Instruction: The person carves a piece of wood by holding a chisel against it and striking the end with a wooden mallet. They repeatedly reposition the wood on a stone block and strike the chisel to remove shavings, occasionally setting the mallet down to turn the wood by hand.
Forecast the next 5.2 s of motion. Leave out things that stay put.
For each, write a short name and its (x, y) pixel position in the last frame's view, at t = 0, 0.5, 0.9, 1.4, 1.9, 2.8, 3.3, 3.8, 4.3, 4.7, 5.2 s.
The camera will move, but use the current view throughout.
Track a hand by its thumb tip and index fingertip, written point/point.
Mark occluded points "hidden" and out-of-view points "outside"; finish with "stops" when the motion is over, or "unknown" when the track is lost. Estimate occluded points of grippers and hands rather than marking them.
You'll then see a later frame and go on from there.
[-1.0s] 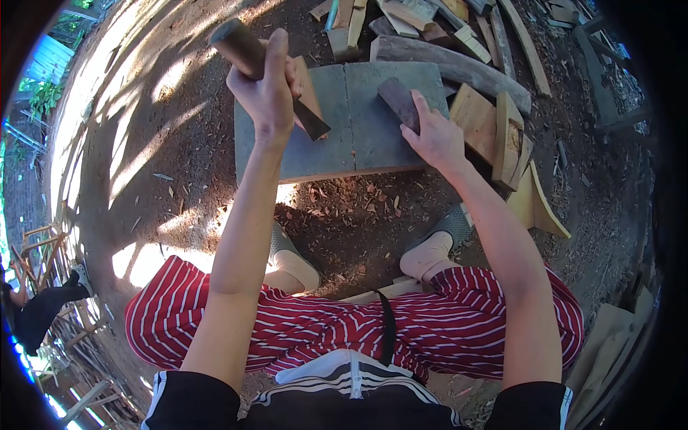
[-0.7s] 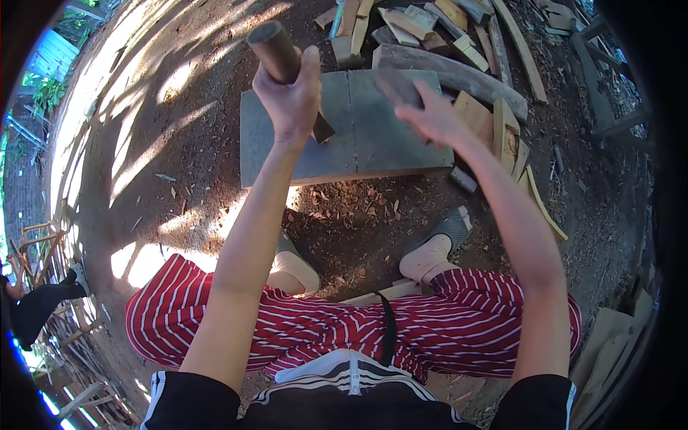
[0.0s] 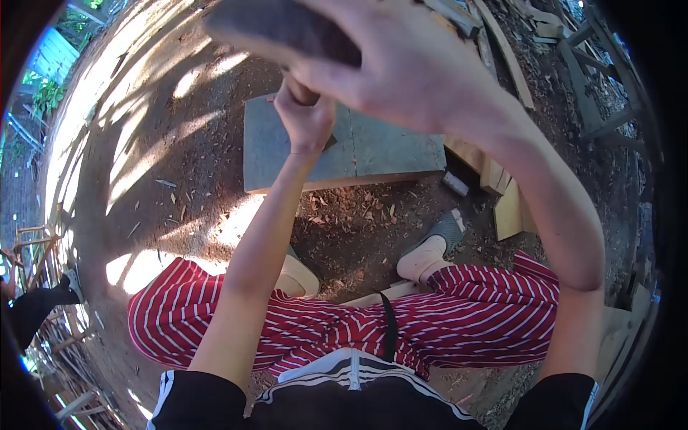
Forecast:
chisel with dark wooden handle: (306, 99) (290, 109) (281, 102) (295, 104) (289, 106) (280, 111) (285, 105) (295, 106) (265, 106) (282, 124) (319, 127)
dark wooden block mallet: (301, 39) (336, 50) (358, 82) (362, 83) (323, 80) (333, 67) (362, 72) (320, 25) (359, 65) (404, 103) (404, 113)
reddish-orange wood piece: (316, 103) (316, 103) (316, 103) (316, 103) (316, 103) (316, 103) (316, 103) (316, 103) (316, 103) (316, 103) (368, 103)
left hand: (333, 83)/(319, 76) (305, 88)/(295, 94) (295, 79)/(288, 81) (317, 82)/(308, 89) (335, 95)/(317, 99) (298, 94)/(289, 95) (305, 84)/(297, 87) (321, 99)/(313, 101) (283, 81)/(279, 89) (317, 102)/(304, 93) (362, 112)/(351, 93)
right hand: (314, 70)/(322, 33) (342, 85)/(345, 15) (354, 103)/(366, 55) (361, 105)/(372, 57) (338, 111)/(340, 40) (340, 103)/(352, 34) (363, 97)/(377, 50) (321, 84)/(324, 26) (358, 96)/(369, 48) (399, 115)/(413, 91) (399, 127)/(414, 105)

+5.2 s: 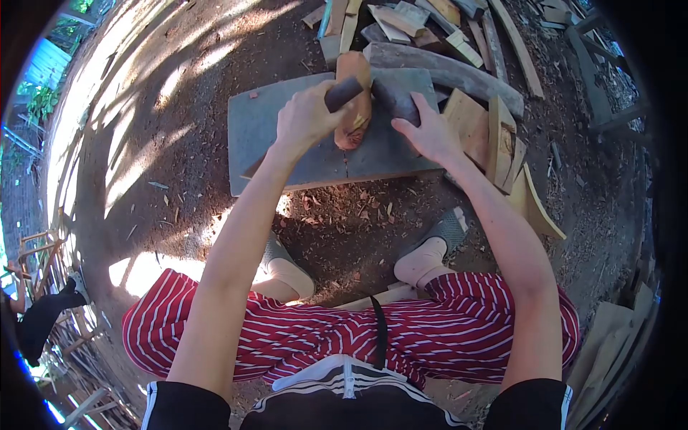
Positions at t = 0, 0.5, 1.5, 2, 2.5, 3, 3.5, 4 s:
chisel with dark wooden handle: (303, 126) (282, 124) (296, 106) (309, 112) (271, 119) (234, 118) (215, 84) (191, 93)
dark wooden block mallet: (400, 105) (351, 107) (376, 116) (384, 83) (378, 77) (392, 113) (396, 112) hidden
reddish-orange wood piece: (353, 101) (308, 103) (302, 93) (302, 93) (302, 93) (302, 93) (302, 93) (305, 101)
left hand: (350, 108)/(338, 85) (320, 106)/(307, 90) (318, 71)/(309, 84) (336, 85)/(319, 95) (294, 84)/(285, 97) (249, 77)/(244, 88) (225, 48)/(225, 50) (200, 56)/(201, 56)
right hand: (394, 122)/(412, 96) (348, 127)/(362, 96) (374, 133)/(388, 100) (376, 99)/(392, 70) (377, 102)/(390, 45) (402, 134)/(407, 100) (400, 128)/(415, 105) (305, 83)/(290, 87)

